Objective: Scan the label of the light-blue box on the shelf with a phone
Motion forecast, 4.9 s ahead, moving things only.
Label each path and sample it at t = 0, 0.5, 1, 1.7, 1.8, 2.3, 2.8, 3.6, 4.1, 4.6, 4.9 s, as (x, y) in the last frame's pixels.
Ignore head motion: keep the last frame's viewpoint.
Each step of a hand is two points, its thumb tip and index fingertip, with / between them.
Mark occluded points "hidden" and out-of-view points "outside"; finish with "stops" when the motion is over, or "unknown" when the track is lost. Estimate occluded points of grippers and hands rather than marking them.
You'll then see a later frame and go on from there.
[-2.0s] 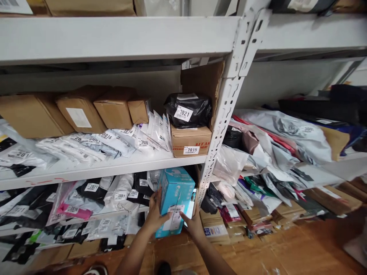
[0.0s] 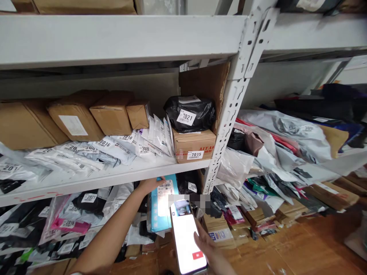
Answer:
light-blue box: (164, 202) (163, 188) (162, 187) (161, 189) (157, 198) (159, 201) (162, 202) (165, 202) (166, 201) (169, 203) (166, 197)
smartphone: (177, 214) (170, 236) (170, 233) (172, 234) (172, 233) (178, 233) (182, 231) (194, 226) (197, 224) (196, 225) (199, 227)
left hand: (164, 181)/(163, 181) (164, 180)/(164, 180) (164, 180)/(163, 180) (165, 180)/(163, 180) (165, 180)/(163, 180) (164, 179)/(163, 180) (164, 179)/(163, 180) (165, 179)/(164, 180) (165, 200)/(164, 180) (159, 236)/(169, 195) (155, 226)/(171, 220)

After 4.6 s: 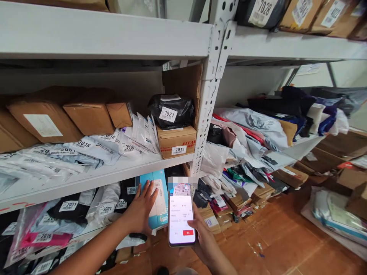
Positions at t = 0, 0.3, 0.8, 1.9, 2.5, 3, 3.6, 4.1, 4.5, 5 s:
light-blue box: (157, 199) (153, 193) stops
smartphone: (181, 214) (183, 215) (180, 220) (176, 224) (174, 223) (174, 225) (174, 227) (172, 230) (174, 232) (172, 229)
left hand: (148, 232)/(156, 191) (143, 222)/(159, 215) (155, 223)/(159, 221) (160, 227)/(158, 223) (160, 227)/(158, 219) (159, 226)/(158, 216) (159, 225)/(158, 218) (160, 226)/(159, 213) (158, 224)/(158, 224) (159, 225)/(159, 213)
right hand: (186, 219)/(184, 197) (189, 224)/(185, 198) (183, 239)/(183, 201) (173, 226)/(171, 215) (175, 236)/(177, 209) (178, 238)/(176, 209) (173, 241)/(176, 211) (175, 240)/(173, 214) (168, 233)/(166, 226) (175, 244)/(176, 210)

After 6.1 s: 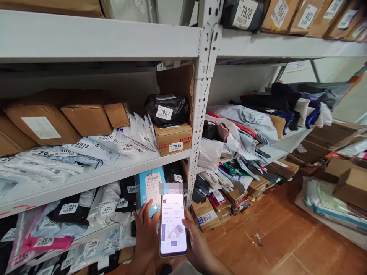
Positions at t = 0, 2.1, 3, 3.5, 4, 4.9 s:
smartphone: (173, 222) (178, 217) (181, 215) (180, 214) stops
left hand: (161, 220)/(160, 208) (143, 207)/(131, 211) (140, 209)/(132, 210) (141, 210)/(130, 211) (141, 210)/(129, 211) unknown
right hand: (183, 218)/(177, 207) (181, 242)/(179, 200) (182, 235)/(183, 199) (182, 232)/(181, 197) (183, 232)/(180, 198) (182, 234)/(178, 198)

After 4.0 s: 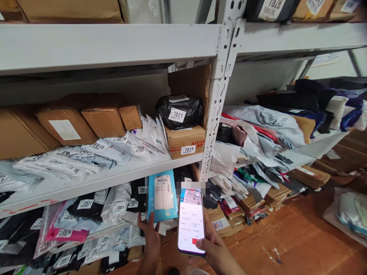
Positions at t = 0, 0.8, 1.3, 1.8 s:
smartphone: (192, 222) (191, 221) (193, 221) (201, 223)
right hand: (196, 243)/(192, 203) (196, 245)/(190, 205) (198, 245)/(194, 203) (206, 250)/(199, 205)

